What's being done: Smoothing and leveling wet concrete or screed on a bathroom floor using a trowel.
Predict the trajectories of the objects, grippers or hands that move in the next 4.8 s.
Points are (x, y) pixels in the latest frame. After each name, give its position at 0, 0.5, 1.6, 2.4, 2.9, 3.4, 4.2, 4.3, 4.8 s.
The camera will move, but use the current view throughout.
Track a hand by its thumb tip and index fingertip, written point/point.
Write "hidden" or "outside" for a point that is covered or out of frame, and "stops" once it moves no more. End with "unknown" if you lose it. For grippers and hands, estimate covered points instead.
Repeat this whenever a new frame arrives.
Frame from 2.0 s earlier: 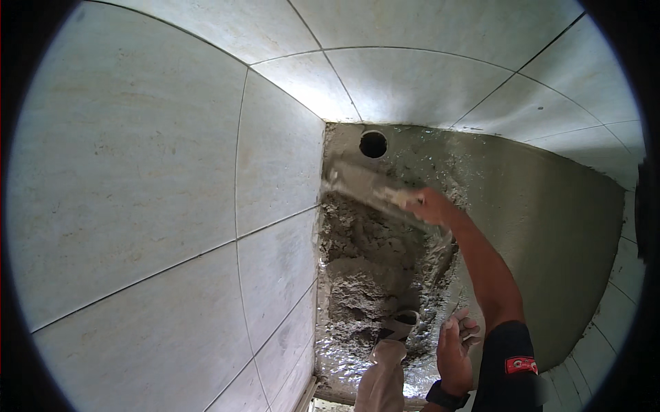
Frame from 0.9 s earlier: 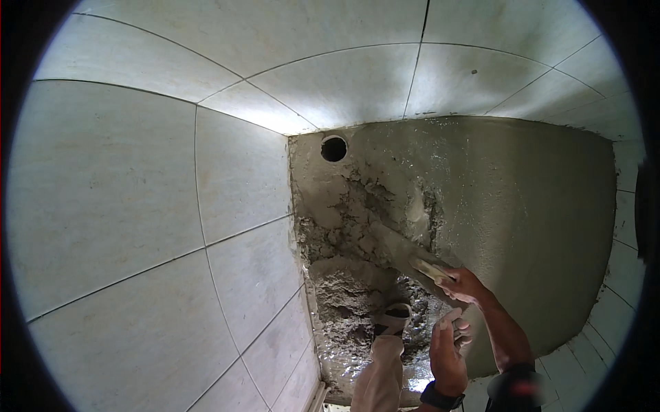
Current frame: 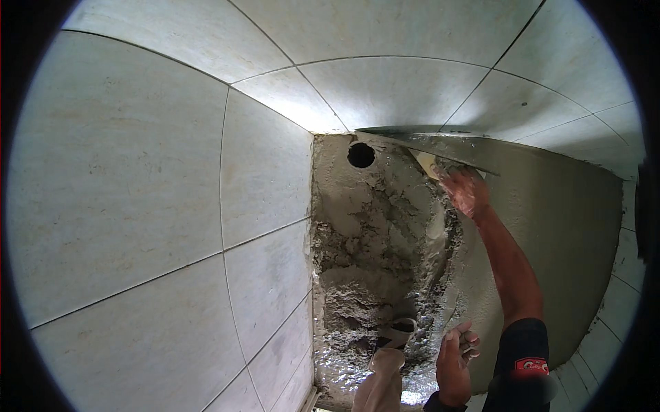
long rectangular trowel with pale handle: (428, 157) (424, 154) (410, 206) (414, 196) (400, 214) (411, 209) (401, 203) (440, 208) (389, 191)
left hand: (449, 335)/(465, 324) (449, 333)/(469, 321) (421, 343)/(443, 328) (410, 347)/(436, 333) (407, 343)/(434, 330) (414, 342)/(440, 330) (427, 347)/(452, 334) stops
right hand: (449, 196)/(438, 170) (447, 178)/(433, 161) (419, 240)/(426, 226) (419, 227)/(427, 215) (416, 241)/(424, 231) (426, 235)/(434, 221) (416, 231)/(423, 218) (439, 229)/(447, 218) (402, 207)/(405, 193)

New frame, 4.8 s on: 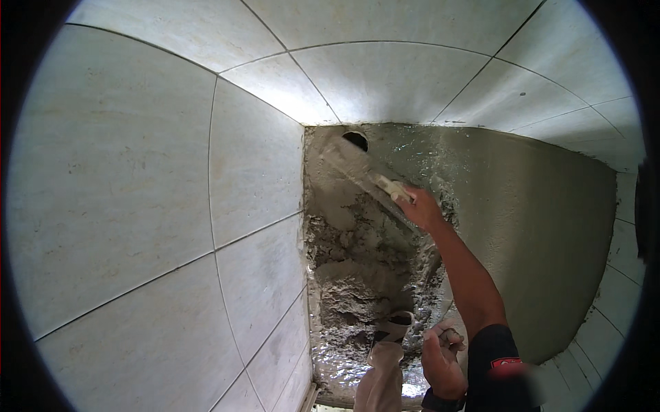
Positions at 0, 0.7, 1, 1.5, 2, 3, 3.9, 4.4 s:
long rectangular trowel with pale handle: (382, 183) (450, 237) (441, 257) (467, 235) (444, 248) (420, 152) (363, 188) (410, 192)
left hand: (425, 336)/(449, 323) (428, 339)/(452, 327) (431, 342)/(456, 328) (426, 336)/(452, 326) (431, 340)/(450, 325) (435, 326)/(457, 316) (404, 335)/(428, 320) (414, 331)/(441, 318)
right hand: (396, 199)/(399, 185) (460, 260)/(464, 248) (456, 279)/(456, 270) (474, 262)/(480, 245) (462, 271)/(462, 264) (444, 188)/(429, 164) (377, 210)/(384, 196) (424, 213)/(427, 201)

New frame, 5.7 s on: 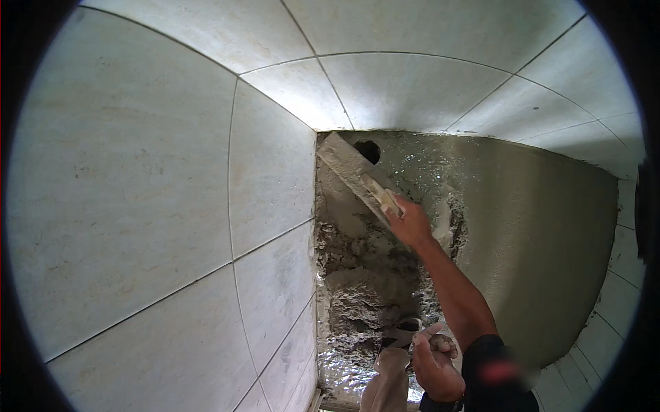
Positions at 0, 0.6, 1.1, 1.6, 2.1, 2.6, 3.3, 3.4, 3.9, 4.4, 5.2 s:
long rectangular trowel with pale handle: (371, 187) (375, 149) (402, 175) (422, 159) (409, 197) (473, 210) (490, 182) (486, 183) (461, 263) (446, 218) (495, 291)
left hand: (416, 339)/(440, 325) (428, 327)/(451, 315) (441, 328)/(463, 317) (454, 333)/(472, 323) (435, 333)/(456, 322) (450, 348)/(468, 341) (466, 351)/(479, 345) (466, 349)/(479, 343) (474, 354)/(487, 347) (459, 351)/(469, 343) (460, 357)/(471, 351)
right hand: (385, 208)/(393, 193) (400, 156)/(406, 139) (424, 184)/(429, 172) (445, 166)/(451, 154) (422, 228)/(427, 223) (470, 229)/(472, 231) (500, 197)/(510, 191) (494, 198)/(502, 193) (471, 281)/(477, 270) (436, 244)/(436, 238) (481, 307)/(484, 307)

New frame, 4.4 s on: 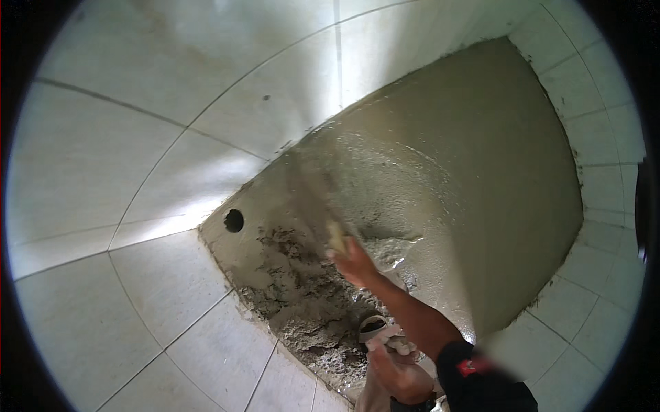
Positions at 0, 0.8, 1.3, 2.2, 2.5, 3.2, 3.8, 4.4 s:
long rectangular trowel with pale handle: (328, 221) (445, 238) (441, 198) (406, 186) (348, 195) (382, 168) (343, 201) (310, 224)
left hand: (370, 348)/(391, 331) (371, 354)/(396, 338) (390, 350)/(416, 335) (392, 339)/(417, 327) (390, 338)/(410, 322) (425, 345)/(422, 322) (411, 332)/(433, 318) (392, 343)/(415, 323)
right hand: (330, 251)/(335, 243) (440, 262)/(447, 258) (450, 205)/(454, 203) (411, 204)/(420, 191) (351, 221)/(354, 194) (390, 177)/(393, 173) (345, 221)/(349, 207) (322, 245)/(322, 223)

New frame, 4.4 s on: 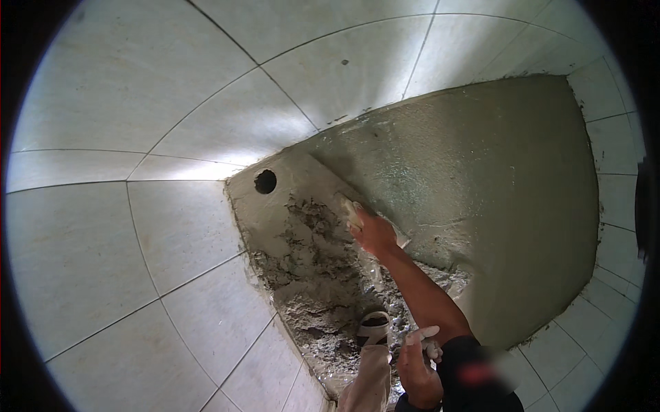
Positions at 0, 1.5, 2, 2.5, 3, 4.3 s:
long rectangular trowel with pale handle: (345, 204) (337, 201) (415, 174) (426, 152) (489, 198) (451, 314)
left hand: (406, 342)/(432, 327) (391, 340)/(418, 327) (400, 339)/(426, 334) (392, 336)/(415, 330) (404, 340)/(423, 338) outside
right hand: (352, 228)/(358, 206) (342, 219)/(349, 200) (415, 193)/(428, 180) (409, 162)/(427, 162) (476, 200)/(488, 203) (455, 326)/(459, 309)

